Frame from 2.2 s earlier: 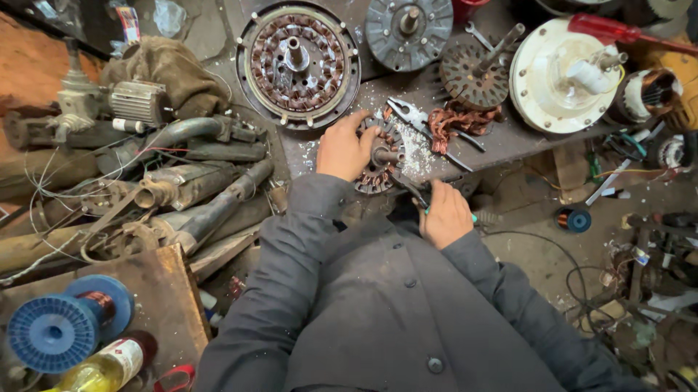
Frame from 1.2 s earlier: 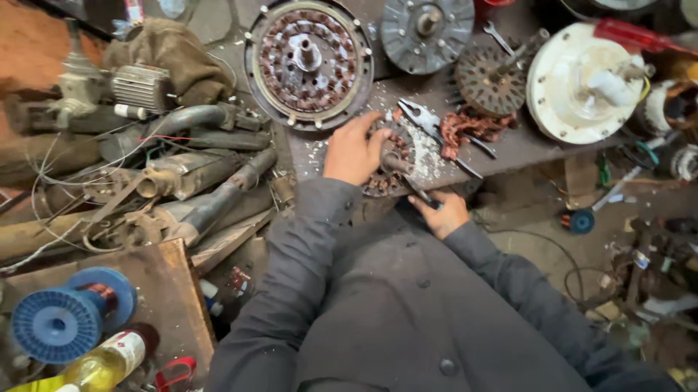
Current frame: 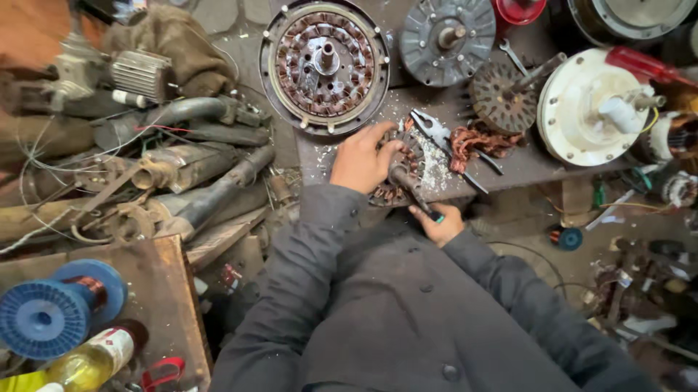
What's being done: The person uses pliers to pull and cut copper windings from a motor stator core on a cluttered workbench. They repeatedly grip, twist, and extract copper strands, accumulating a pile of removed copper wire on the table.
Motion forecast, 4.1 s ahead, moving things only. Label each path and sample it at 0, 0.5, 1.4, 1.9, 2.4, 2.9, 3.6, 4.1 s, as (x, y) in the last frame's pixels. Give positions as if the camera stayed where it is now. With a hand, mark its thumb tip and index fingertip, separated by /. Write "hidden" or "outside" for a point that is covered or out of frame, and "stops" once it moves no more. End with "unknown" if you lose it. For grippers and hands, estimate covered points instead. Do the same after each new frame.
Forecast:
green-handled cutting pliers: (426, 208) (434, 210) (421, 199) (446, 206) (431, 198) (435, 207) (441, 208) (434, 204)
left hand: (395, 136)/(387, 118) (394, 140)/(386, 122) (394, 140)/(387, 122) (396, 140)/(389, 120) (406, 142)/(401, 123) stops
right hand: (409, 202)/(421, 207) (445, 226)/(452, 210) (431, 222)/(427, 213) (447, 227)/(441, 214) (439, 215)/(441, 205) (425, 211)/(439, 210) (452, 223)/(452, 204) (424, 209)/(443, 201)

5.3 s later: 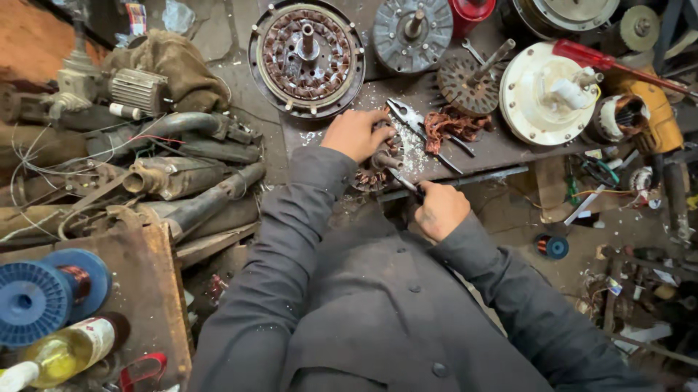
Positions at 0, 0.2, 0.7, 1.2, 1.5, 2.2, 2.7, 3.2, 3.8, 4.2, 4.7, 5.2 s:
green-handled cutting pliers: (412, 187) (412, 194) (410, 195) (408, 198) (408, 194) (409, 198) (407, 200) (411, 206) (409, 201) (409, 203) (407, 199) (422, 198)
right hand: (423, 207)/(419, 192) (417, 209)/(414, 194) (400, 200)/(415, 201) (394, 204)/(404, 205) (403, 203)/(413, 198) (415, 214)/(413, 205) (397, 206)/(407, 208) (398, 209)/(405, 208) (416, 216)/(410, 213) (409, 210)/(420, 199) (399, 205)/(409, 205) (428, 215)/(424, 199)

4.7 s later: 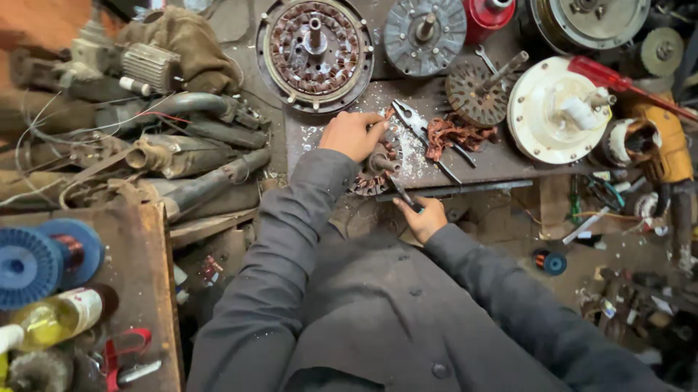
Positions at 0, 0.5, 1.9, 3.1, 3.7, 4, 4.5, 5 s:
green-handled cutting pliers: (407, 198) (422, 198) (426, 202) (427, 197) (420, 207) (417, 207) (420, 200) (422, 197)
left hand: (387, 126)/(384, 121) (387, 118)/(385, 116) (388, 122)/(387, 119) (387, 129)/(377, 118) (399, 132)/(389, 124) stops
right hand: (398, 203)/(408, 204) (425, 216)/(424, 200) (437, 222)/(431, 201) (427, 215)/(422, 194) (416, 210)/(434, 194) (407, 209)/(422, 207) (413, 209)/(425, 198) (432, 212)/(433, 197)

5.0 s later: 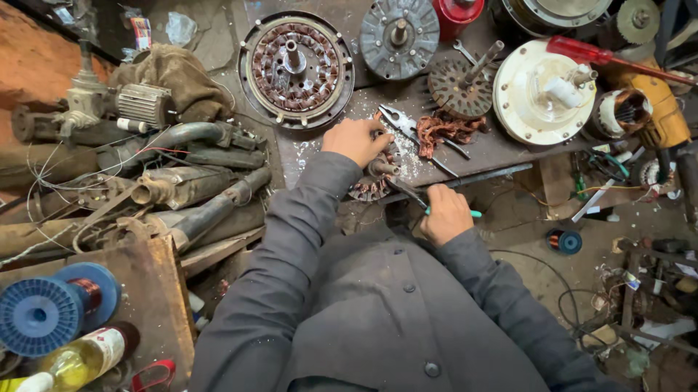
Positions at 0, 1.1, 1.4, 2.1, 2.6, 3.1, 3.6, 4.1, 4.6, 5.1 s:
green-handled cutting pliers: (420, 197) (422, 205) (416, 200) (419, 207) (424, 209) (414, 197) (484, 200) (554, 185) (541, 197) (542, 154)
left hand: (390, 139)/(381, 132) (391, 137)/(383, 132) (395, 136)/(385, 133) (394, 134)/(386, 133) (394, 136)/(383, 133) (396, 135)/(384, 131) (383, 133)/(375, 107) (491, 212)/(491, 208) (510, 198)/(517, 204) (351, 202)/(347, 188)
right hand: (432, 210)/(431, 195) (425, 213)/(435, 197) (430, 217)/(417, 198) (409, 209)/(422, 208) (432, 219)/(436, 202) (415, 214)/(412, 214) (479, 218)/(472, 194) (562, 203)/(543, 195) (564, 207)/(538, 225) (572, 173)/(550, 183)

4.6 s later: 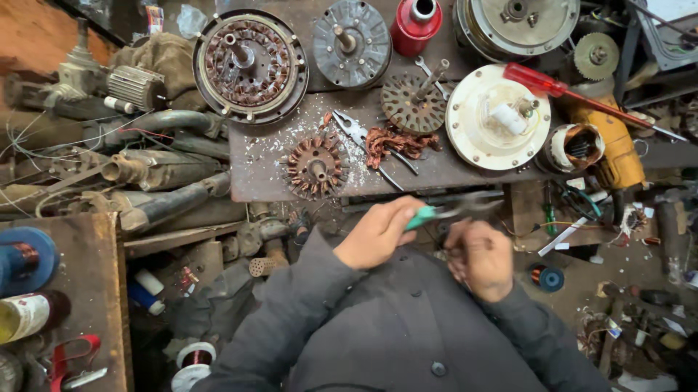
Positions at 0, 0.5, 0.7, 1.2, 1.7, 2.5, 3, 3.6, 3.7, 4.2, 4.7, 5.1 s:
small stator core with copper windings: (315, 167) (315, 167) (315, 167) (302, 167) (310, 162) (312, 163) (318, 162) (329, 173) stops
green-handled cutting pliers: (449, 212) (462, 171) (460, 171) (454, 172) (417, 191) (354, 200) (350, 196) (359, 203) (357, 203) (351, 201) (348, 196) (357, 205)
left hand: (414, 208)/(426, 217) (257, 191)/(255, 177) (242, 180)/(236, 166) (305, 189)/(284, 133) (304, 154)/(302, 122) (302, 148)/(304, 120) (313, 157)/(309, 120) (320, 155)/(320, 123) (319, 160)/(320, 124) (317, 161)/(317, 124) (315, 158)/(317, 122) (316, 151)/(317, 122)
right hand: (469, 225)/(450, 242) (487, 192)/(469, 201) (496, 203)/(474, 210) (458, 188)/(447, 201) (440, 203)/(425, 236) (360, 226)/(358, 203) (357, 219)/(355, 199) (347, 205)/(365, 207) (348, 203)/(363, 204) (361, 224)/(356, 201) (354, 216)/(356, 201) (342, 208)/(362, 209)

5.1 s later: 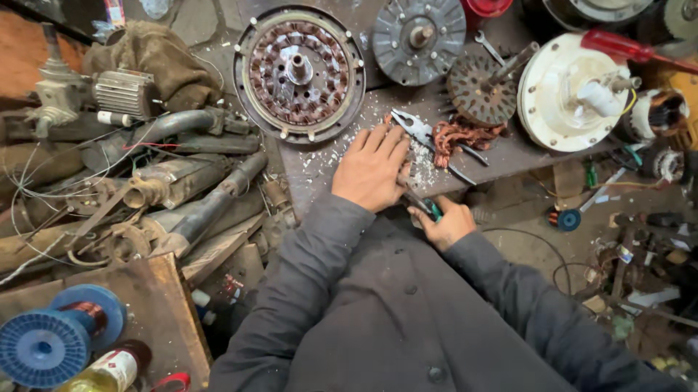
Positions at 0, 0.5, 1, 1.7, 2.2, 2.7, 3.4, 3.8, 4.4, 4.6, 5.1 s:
green-handled cutting pliers: (424, 205) (426, 208) (415, 199) (421, 208) (423, 198) (439, 212) (421, 207) (419, 202) (423, 209) stops
left hand: (404, 170)/(402, 138) (399, 196)/(397, 137) (395, 205)/(395, 158) (395, 202)/(393, 162) (393, 201)/(393, 158) (388, 216)/(394, 164) (395, 201)/(396, 164) (400, 196)/(410, 162) (385, 211)/(389, 170) (384, 212)/(390, 169) (385, 210)/(392, 164)
right hand: (412, 211)/(428, 206) (432, 221)/(438, 201) (422, 217)/(421, 207) (418, 221)/(425, 216) (425, 216)/(417, 210) (446, 231)/(438, 210) (414, 215)/(429, 208) (410, 203)/(419, 196) (435, 229)/(433, 214) (433, 223)/(433, 213) (422, 217)/(437, 198)

